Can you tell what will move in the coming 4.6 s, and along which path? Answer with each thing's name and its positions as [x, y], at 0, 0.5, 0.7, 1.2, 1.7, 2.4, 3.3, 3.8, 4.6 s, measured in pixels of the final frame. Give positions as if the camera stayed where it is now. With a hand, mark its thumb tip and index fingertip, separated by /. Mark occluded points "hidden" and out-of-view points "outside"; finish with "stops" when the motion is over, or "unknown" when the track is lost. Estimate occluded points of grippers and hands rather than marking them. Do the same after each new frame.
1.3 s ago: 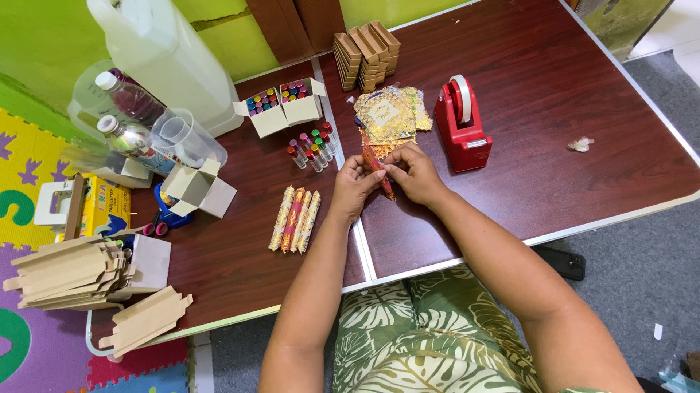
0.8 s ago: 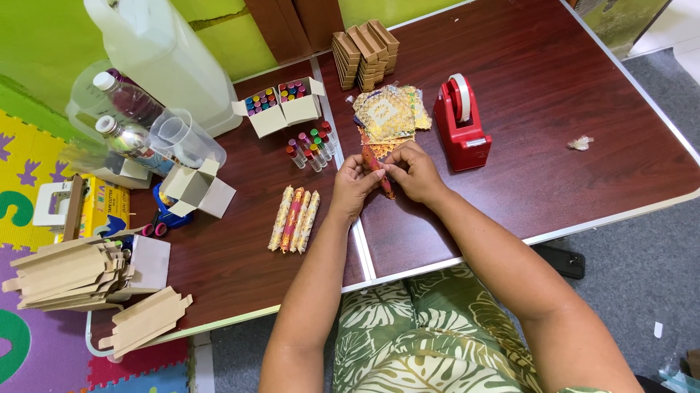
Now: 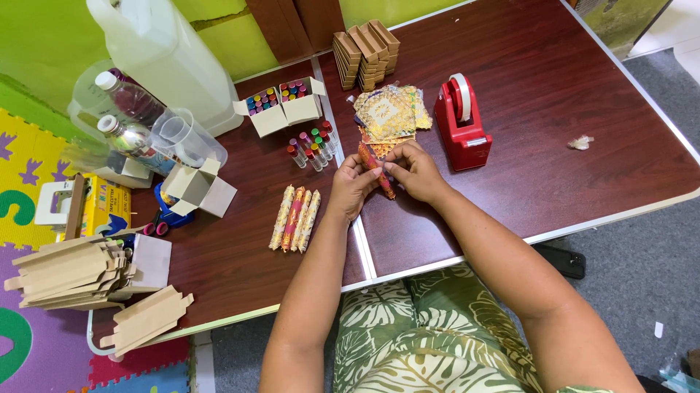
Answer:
red and orange paper-wrapped tube: [376, 171] [378, 173] [377, 172] [379, 174] [369, 166] [366, 168] [363, 163] [369, 165] [371, 165]
left hand: [381, 169]/[372, 156] [383, 171]/[374, 159] [382, 172]/[376, 159] [382, 173]/[380, 157] [372, 168]/[368, 149] [371, 162]/[348, 143] [372, 163]/[359, 148] [381, 169]/[368, 156] [382, 169]/[370, 158]
right hand: [387, 166]/[387, 158] [387, 164]/[391, 164] [386, 164]/[390, 165] [386, 166]/[386, 166] [378, 181]/[381, 174] [374, 191]/[381, 172] [376, 178]/[379, 170] stops

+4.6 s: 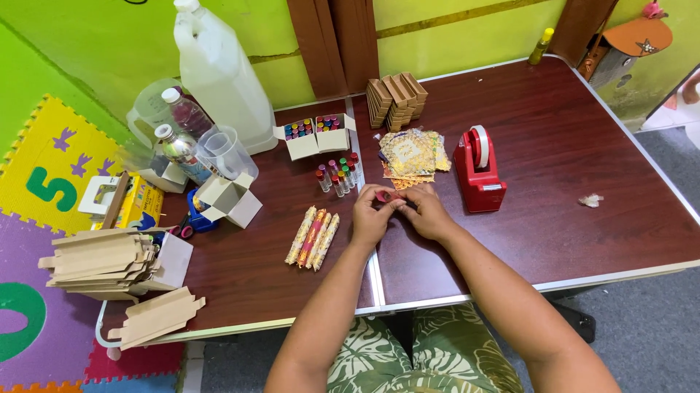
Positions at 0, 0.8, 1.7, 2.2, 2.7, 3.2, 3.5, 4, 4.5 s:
red and orange paper-wrapped tube: [392, 196] [394, 193] [392, 197] [378, 216] [320, 229] stops
left hand: [403, 201]/[393, 190] [390, 191]/[380, 181] [393, 202]/[386, 192] [372, 228]/[368, 218] [317, 246]/[311, 239] [322, 250]/[314, 242] [321, 252]/[311, 245] [322, 253]/[309, 248] [335, 252]/[286, 224]
right hand: [398, 207]/[396, 199] [400, 206]/[404, 190] [407, 200]/[406, 186] [398, 208]/[404, 185] [399, 205]/[403, 188] [400, 205]/[402, 192] [400, 205]/[402, 194] stops

